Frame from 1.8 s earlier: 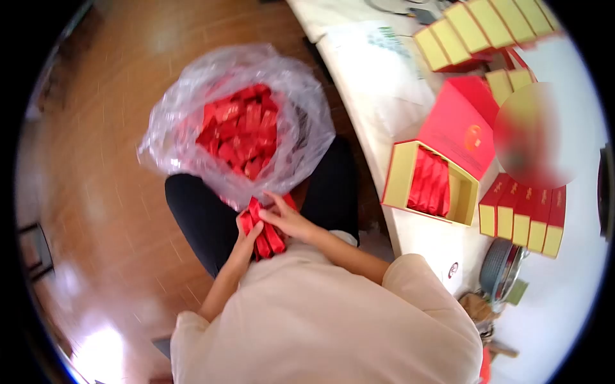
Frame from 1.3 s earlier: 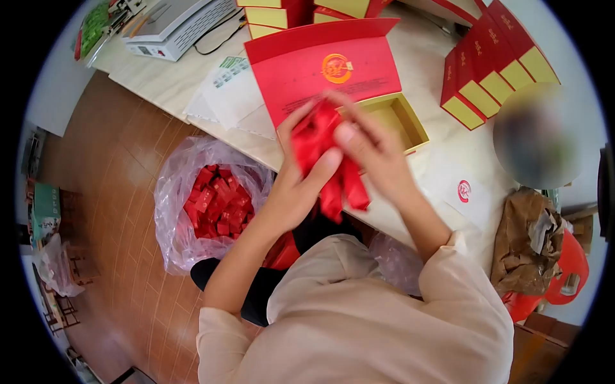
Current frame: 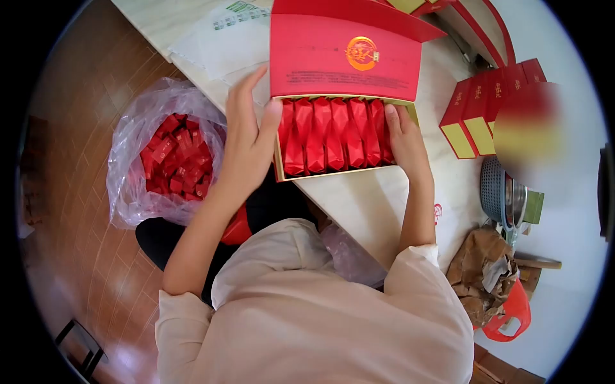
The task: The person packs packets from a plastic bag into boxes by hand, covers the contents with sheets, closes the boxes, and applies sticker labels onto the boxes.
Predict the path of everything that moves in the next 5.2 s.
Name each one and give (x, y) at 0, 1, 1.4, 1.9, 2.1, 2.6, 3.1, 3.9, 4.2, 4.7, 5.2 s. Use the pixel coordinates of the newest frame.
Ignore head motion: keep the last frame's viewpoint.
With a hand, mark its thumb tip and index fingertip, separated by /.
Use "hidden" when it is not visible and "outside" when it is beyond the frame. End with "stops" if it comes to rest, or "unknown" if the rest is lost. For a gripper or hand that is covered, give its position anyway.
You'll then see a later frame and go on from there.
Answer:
red gift box with gold emblem: (341, 134) (315, 109) stops
bunch of red packets: hidden hidden hidden (188, 148) (174, 150) (144, 180) (150, 185) (155, 184) (163, 178) stops
left hand: (289, 104)/(273, 70) (139, 178)/(147, 165) (119, 206)/(121, 199) (146, 178)/(152, 173) (145, 178)/(154, 175) (138, 173)/(143, 169) (149, 175)/(155, 182) (145, 174)/(159, 177) (160, 167)/(167, 174) (156, 171)/(161, 186) (156, 170)/(161, 183)
right hand: (388, 104)/(388, 111) (276, 82)/(287, 71) (182, 163)/(178, 153) (188, 137)/(189, 135) (175, 135)/(178, 135) (161, 182)/(162, 183) (197, 156)/(201, 125) (170, 169)/(164, 166) (166, 173)/(155, 164) (178, 151)/(179, 144) (190, 170)/(189, 151)

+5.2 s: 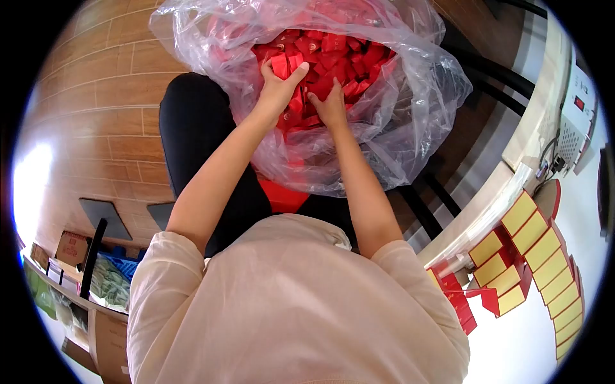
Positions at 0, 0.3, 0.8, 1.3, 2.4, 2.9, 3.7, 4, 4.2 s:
bunch of red packets: (286, 71) (288, 68) (340, 149) (411, 341) (426, 306) (420, 300) hidden hidden hidden
left hand: (303, 65)/(276, 63) (302, 63)/(274, 59) (361, 151)/(346, 118) (417, 350)/(445, 322) (436, 307)/(448, 294) (432, 307)/(447, 300) (295, 77)/(306, 71) (245, 21)/(253, 14) (249, 19)/(258, 15)
right hand: (312, 92)/(336, 76) (312, 86)/(332, 74) (371, 162)/(369, 137) (421, 352)/(442, 337) (444, 311)/(443, 299) (439, 299)/(438, 296) (338, 116)/(341, 105) (303, 19)/(310, 21) (295, 14)/(301, 12)

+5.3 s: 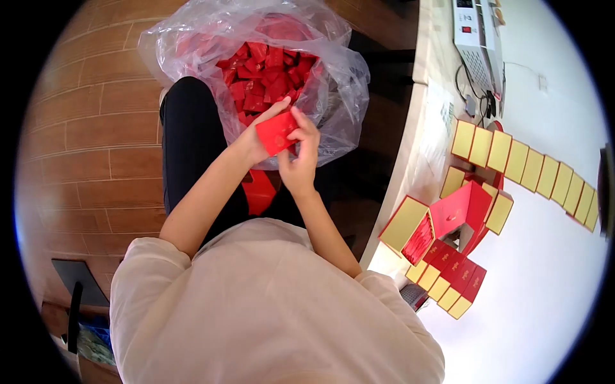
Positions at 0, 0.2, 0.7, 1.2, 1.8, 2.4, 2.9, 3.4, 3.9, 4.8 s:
bunch of red packets: hidden hidden (422, 249) (422, 249) (420, 255) (404, 242) (408, 243) stops
small bunch of red packets: (277, 132) (293, 142) (331, 174) (375, 195) (445, 278) (442, 250) (423, 251) (420, 253) stops
left hand: (284, 98)/(292, 109) (296, 103)/(308, 115) (351, 180)/(338, 143) (411, 203)/(415, 176) (446, 262)/(449, 258) (427, 250)/(427, 247) (439, 242)/(440, 241) (449, 240)/(451, 237) (418, 258)/(431, 250) (419, 256)/(429, 249)
right hand: (282, 144)/(289, 137) (302, 166)/(310, 162) (359, 192)/(351, 174) (415, 234)/(410, 215) (451, 278)/(460, 281) (442, 254)/(454, 255) (437, 247)/(446, 246) (435, 239)/(445, 241) (433, 262)/(436, 258) (401, 274)/(399, 277)

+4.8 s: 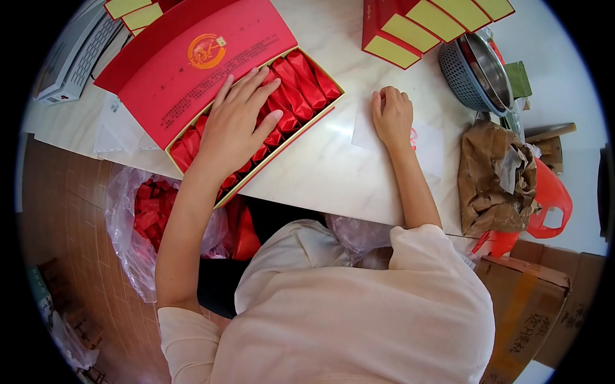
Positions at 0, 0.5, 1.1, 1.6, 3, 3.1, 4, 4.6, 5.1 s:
translucent sheet with red logo: (408, 139) (408, 139) (408, 139) (408, 139) (408, 139) (409, 139) (407, 139) (358, 168) (265, 169)
left hand: (277, 112)/(275, 81) (283, 108)/(277, 79) (362, 117)/(357, 120) (367, 125)/(362, 120) (375, 124)/(370, 135) (376, 123)/(371, 135) (364, 128)/(354, 112) (364, 164)/(347, 143) (212, 160)/(209, 157)
right hand: (376, 95)/(382, 99) (379, 93)/(385, 100) (398, 91)/(391, 96) (379, 99)/(385, 103) (387, 93)/(377, 108) (387, 93)/(377, 108) (382, 105)/(375, 101) (364, 130)/(359, 130) (292, 127)/(293, 112)

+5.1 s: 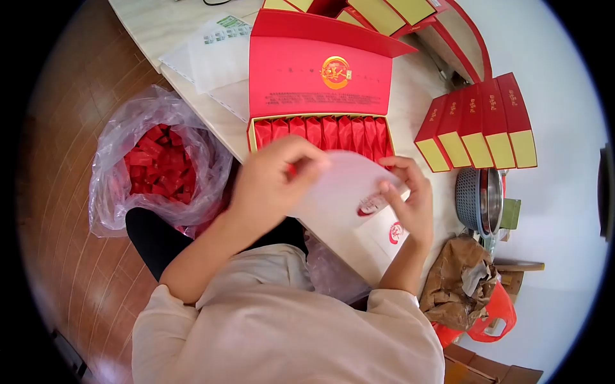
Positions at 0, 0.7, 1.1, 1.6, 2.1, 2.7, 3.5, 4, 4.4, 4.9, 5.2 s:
red gift box with gold emblem: (322, 142) (322, 142) (322, 142) (322, 142) (330, 155) (326, 152) stops
translucent sheet with red logo: (354, 197) (335, 148) (335, 151) (337, 150) hidden hidden hidden hidden hidden hidden hidden
white sticker backing sheet: (223, 60) (223, 60) (223, 60) (223, 60) (223, 60) (223, 60) (237, 88) stops
left hand: (322, 165)/(319, 160) (268, 136)/(253, 130) (266, 142)/(238, 113) (252, 85)/(247, 72) (324, 196)/(324, 147) (257, 98)/(260, 78) (225, 56)/(224, 45) (233, 60)/(234, 55) (232, 60)/(230, 58) (229, 61)/(236, 53) (234, 56)/(231, 48)
right hand: (380, 179)/(384, 169) (385, 125)/(389, 126) (384, 126)/(389, 121) (409, 121)/(394, 121) (457, 136)/(438, 128) (305, 75)/(305, 62) (248, 63)/(248, 54) (253, 51)/(254, 36) (253, 51)/(252, 44) (253, 51)/(251, 44) (251, 46)/(251, 43)

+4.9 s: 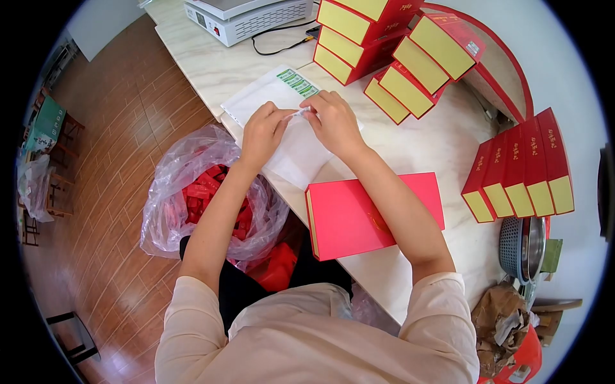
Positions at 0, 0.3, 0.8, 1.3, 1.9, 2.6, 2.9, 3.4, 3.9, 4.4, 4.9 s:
red gift box with gold emblem: (375, 216) (375, 216) (375, 216) (375, 216) (372, 222) (371, 222) (371, 222) (373, 221) (376, 225) (376, 225) (457, 205)
white and green sticker label: (302, 112) (301, 113) (307, 101) (368, 105) (329, 219) (326, 219) (326, 219) (326, 218) (328, 217) (328, 219) hidden
white sticker backing sheet: (298, 150) (296, 149) (281, 150) (284, 161) stops
left hand: (287, 121)/(293, 114) (291, 116)/(287, 107) (275, 103)/(273, 96) (290, 146)/(294, 134) (306, 216)/(320, 205) unknown
right hand: (308, 114)/(306, 107) (307, 111)/(306, 108) (303, 116)/(301, 111) (381, 105)/(385, 86) (339, 211)/(336, 184) (336, 211)/(330, 183) (335, 211)/(329, 183) (332, 210)/(325, 184) (375, 180)/(372, 174) (345, 275)/(358, 252) (451, 248)/(501, 248)

